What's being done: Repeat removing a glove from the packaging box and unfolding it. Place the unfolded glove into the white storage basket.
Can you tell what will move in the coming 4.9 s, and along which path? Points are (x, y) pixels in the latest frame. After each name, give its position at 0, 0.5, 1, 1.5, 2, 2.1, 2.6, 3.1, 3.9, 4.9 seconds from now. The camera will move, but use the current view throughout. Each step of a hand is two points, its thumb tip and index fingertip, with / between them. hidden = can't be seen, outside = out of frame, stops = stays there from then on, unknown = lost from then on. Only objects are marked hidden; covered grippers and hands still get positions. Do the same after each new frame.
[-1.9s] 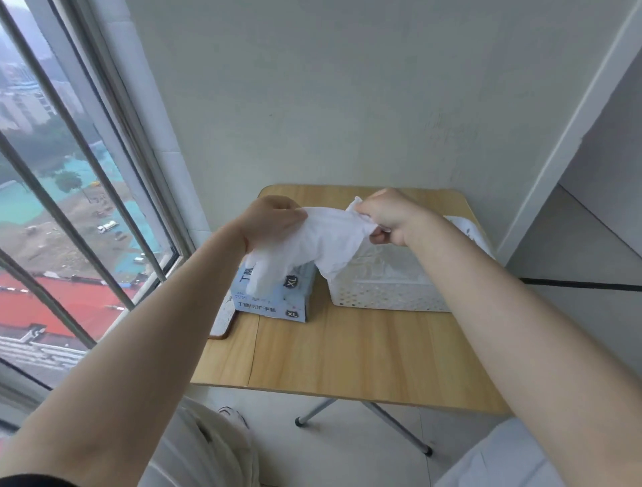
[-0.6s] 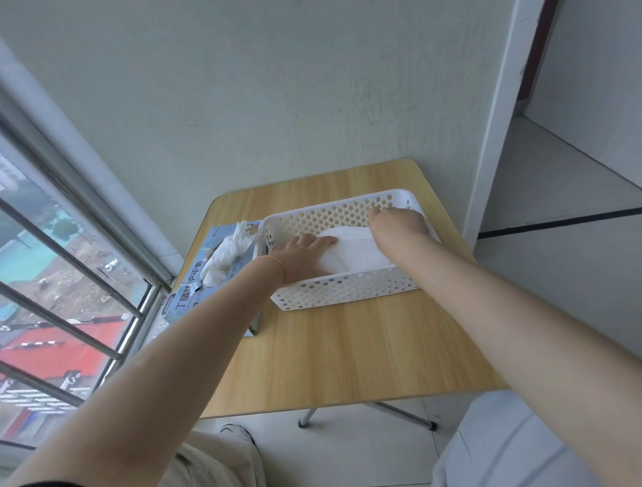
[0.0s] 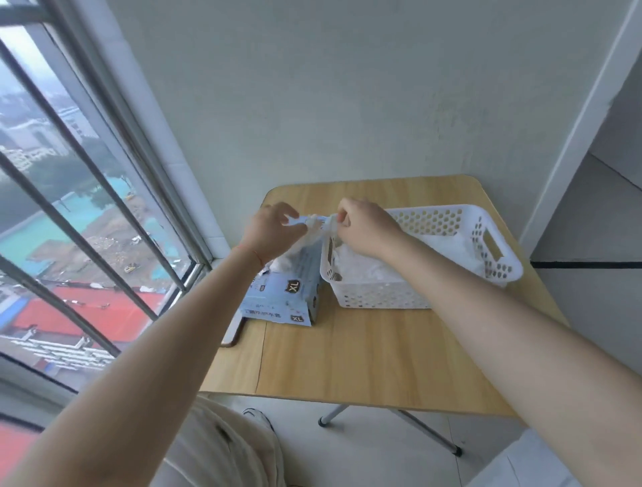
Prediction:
white disposable glove: (309, 233) (281, 234) (239, 184) (242, 205) (247, 204) (235, 194) (280, 259) (273, 245) (401, 248) (443, 257)
left hand: (303, 226)/(299, 220) (264, 217)/(271, 221) (228, 174)/(232, 172) (235, 196)/(244, 197) (222, 201)/(229, 209) (208, 188)/(216, 195) (262, 219)/(280, 199) (269, 230)/(281, 231) (373, 227)/(376, 215) (392, 272)/(406, 235)
right hand: (346, 221)/(343, 222) (301, 216)/(305, 216) (297, 226)/(295, 231) (263, 194)/(272, 175) (269, 173)/(272, 174) (271, 161)/(274, 165) (257, 187)/(267, 200) (299, 177)/(309, 177) (448, 223)/(444, 219) (480, 234)/(464, 218)

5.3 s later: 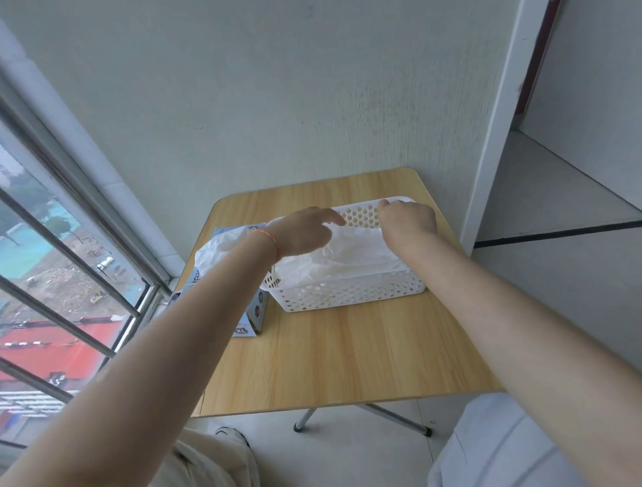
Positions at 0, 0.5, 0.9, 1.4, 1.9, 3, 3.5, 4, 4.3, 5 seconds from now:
white disposable glove: (346, 256) (338, 253) (333, 256) (253, 267) (253, 267) (253, 267) hidden hidden hidden hidden
white disposable glove: hidden hidden hidden (235, 257) (214, 257) (192, 255) (203, 224) (215, 229) (208, 230) (185, 267)
left hand: (321, 232)/(343, 221) (328, 282)/(329, 235) (315, 284)/(327, 242) (245, 216)/(248, 218) (214, 249)/(204, 248) (196, 206)/(195, 219) (219, 265)/(205, 241) (201, 228)/(212, 226) (203, 234)/(221, 208) (186, 208)/(182, 217)
right hand: (407, 228)/(393, 207) (348, 270)/(364, 227) (360, 280)/(366, 240) (269, 222)/(279, 223) (233, 248)/(242, 253) (191, 233)/(191, 214) (227, 176)/(224, 177) (235, 178)/(237, 179) (235, 175)/(232, 179) (181, 241)/(204, 219)

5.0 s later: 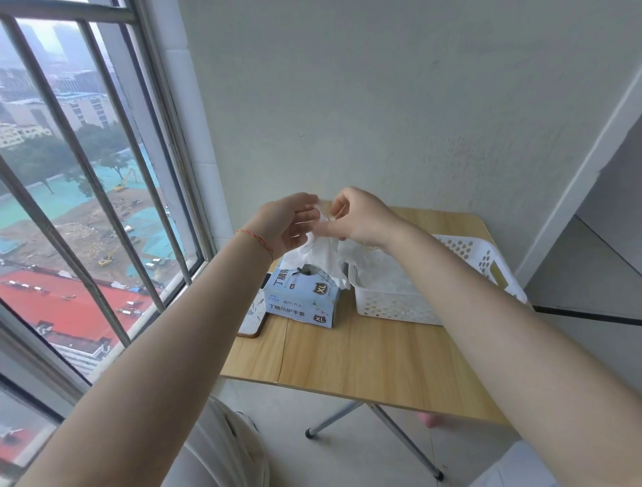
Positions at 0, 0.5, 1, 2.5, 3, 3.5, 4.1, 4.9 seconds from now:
white disposable glove: (329, 249) (360, 239) (365, 258) (452, 272) (387, 274) stops
white disposable glove: (301, 257) (301, 257) (301, 257) (301, 257) (301, 257) (320, 255) (321, 241) (344, 234)
left hand: (317, 202)/(314, 208) (346, 207)/(349, 208) (349, 223)/(336, 233) (434, 265)/(432, 254) (420, 252)/(414, 240) (307, 247)/(305, 236) (297, 227)/(289, 239) (330, 237)/(335, 232)
right hand: (313, 228)/(331, 215) (348, 193)/(345, 196) (360, 190)/(361, 196) (476, 251)/(478, 238) (461, 250)/(457, 239) (319, 246)/(337, 253) (340, 219)/(343, 234) (351, 199)/(352, 208)

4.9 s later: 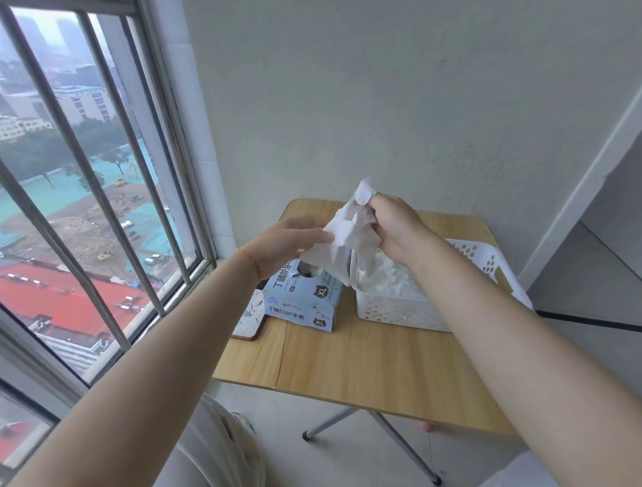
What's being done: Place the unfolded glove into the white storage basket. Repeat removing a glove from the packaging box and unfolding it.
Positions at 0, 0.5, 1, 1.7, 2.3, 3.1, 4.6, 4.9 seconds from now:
white disposable glove: (346, 236) (317, 250) (335, 259) (335, 265) (337, 271) (326, 256) (426, 282) (421, 277)
left hand: (332, 239)/(337, 234) (298, 213)/(300, 217) (305, 207)/(316, 208) (332, 255)/(323, 249) (337, 264)/(331, 258) (319, 230)/(320, 236) (431, 266)/(417, 252) (411, 303)/(408, 269)
right hand: (354, 201)/(355, 210) (366, 221)/(370, 218) (333, 219)/(331, 227) (359, 203)/(359, 208) (337, 207)/(349, 213) (380, 230)/(372, 222) (476, 259)/(470, 245) (424, 288)/(445, 261)

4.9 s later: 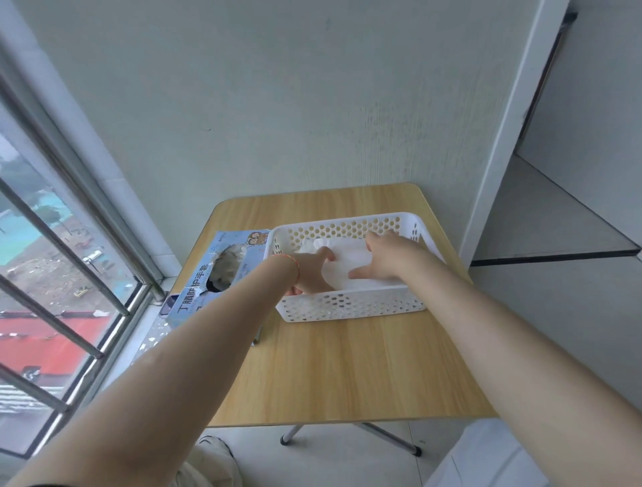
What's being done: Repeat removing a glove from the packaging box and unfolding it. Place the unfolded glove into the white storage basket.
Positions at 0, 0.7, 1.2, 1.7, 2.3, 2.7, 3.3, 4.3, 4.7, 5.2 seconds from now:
white disposable glove: hidden (223, 272) (212, 274) (179, 254) (195, 258) (166, 230) (127, 268) (141, 298) (164, 285) (251, 254)
left hand: (336, 293)/(333, 256) (206, 271)/(205, 262) (201, 273)/(208, 265) (198, 272)/(207, 264) (201, 247)/(203, 261) (165, 206)/(170, 209) (126, 241)/(143, 244) (194, 252)/(193, 260) (204, 288)/(205, 300) (250, 229)/(245, 242)
right hand: (348, 274)/(370, 239) (238, 252)/(231, 259) (231, 271)/(233, 268) (195, 199)/(200, 209) (220, 226)/(215, 215) (219, 266)/(238, 240) (206, 245)/(203, 251) (196, 221)/(202, 222) (217, 184)/(225, 192) (329, 205)/(335, 220)

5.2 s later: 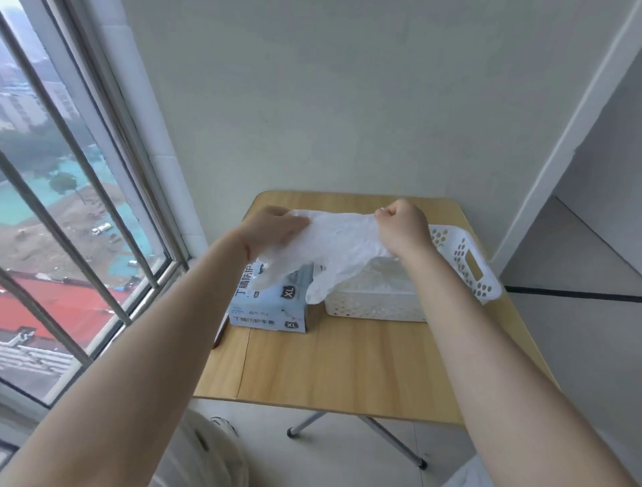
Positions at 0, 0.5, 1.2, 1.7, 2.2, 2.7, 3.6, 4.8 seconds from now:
white disposable glove: (329, 244) (403, 262) (380, 265) stops
white disposable glove: hidden hidden hidden (274, 253) (267, 226) (280, 229) (282, 237) (266, 244)
left hand: (307, 221)/(301, 233) (364, 227)/(361, 215) (352, 224)/(349, 221) (274, 259)/(272, 243) (285, 257)/(259, 223) (285, 222)/(272, 224) (277, 245)/(270, 226) (244, 210)/(246, 222)
right hand: (385, 209)/(392, 223) (442, 232)/(447, 233) (400, 223)/(406, 219) (286, 246)/(293, 243) (284, 187)/(281, 195) (285, 182)/(288, 190) (300, 213)/(305, 226) (310, 193)/(317, 201)

